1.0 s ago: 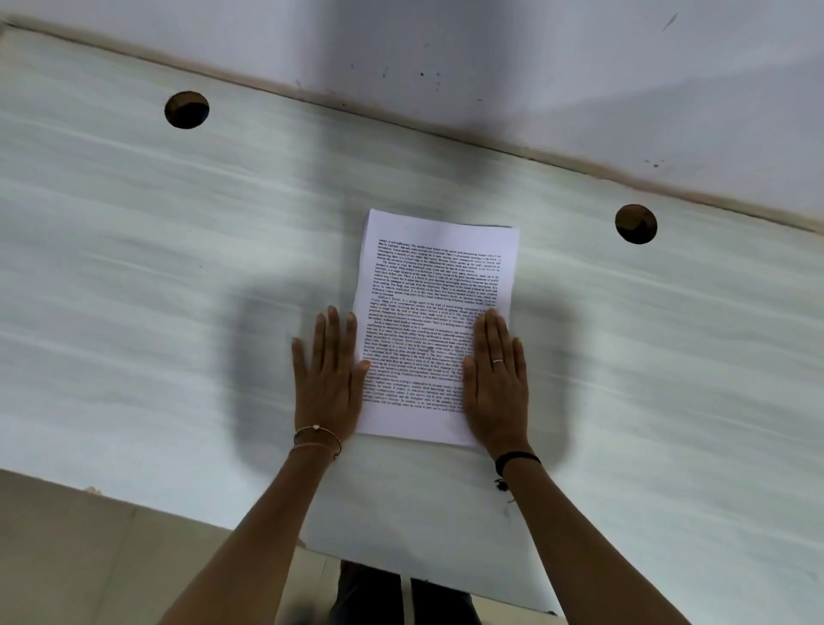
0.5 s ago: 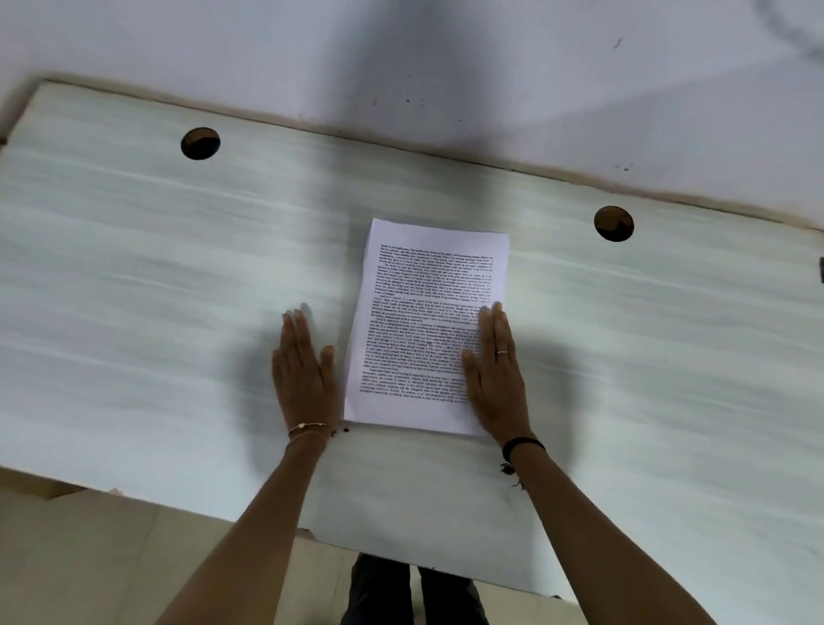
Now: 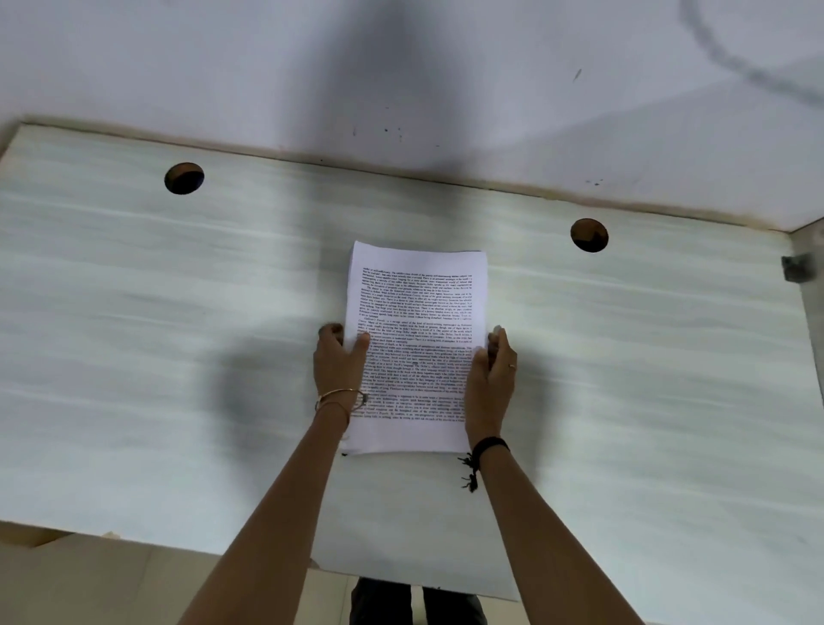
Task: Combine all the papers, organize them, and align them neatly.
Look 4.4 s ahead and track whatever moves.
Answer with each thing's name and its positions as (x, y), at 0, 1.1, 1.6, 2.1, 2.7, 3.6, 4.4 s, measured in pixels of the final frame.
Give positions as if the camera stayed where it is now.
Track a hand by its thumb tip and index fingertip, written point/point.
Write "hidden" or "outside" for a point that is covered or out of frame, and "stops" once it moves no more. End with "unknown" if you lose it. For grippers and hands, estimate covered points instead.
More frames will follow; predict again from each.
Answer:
stack of printed white papers: (415, 345) (427, 221) (425, 251) (416, 323) stops
left hand: (371, 331)/(349, 331) (358, 257)/(334, 213) (368, 280)/(352, 259) (353, 363)/(339, 315) (355, 351)/(344, 324) (356, 416)/(345, 424) (340, 422)/(347, 421)
right hand: (481, 351)/(498, 327) (482, 256)/(496, 224) (479, 276)/(490, 259) (466, 329)/(478, 319) (461, 323)/(485, 292) (448, 354)/(465, 331) (448, 356)/(464, 338)

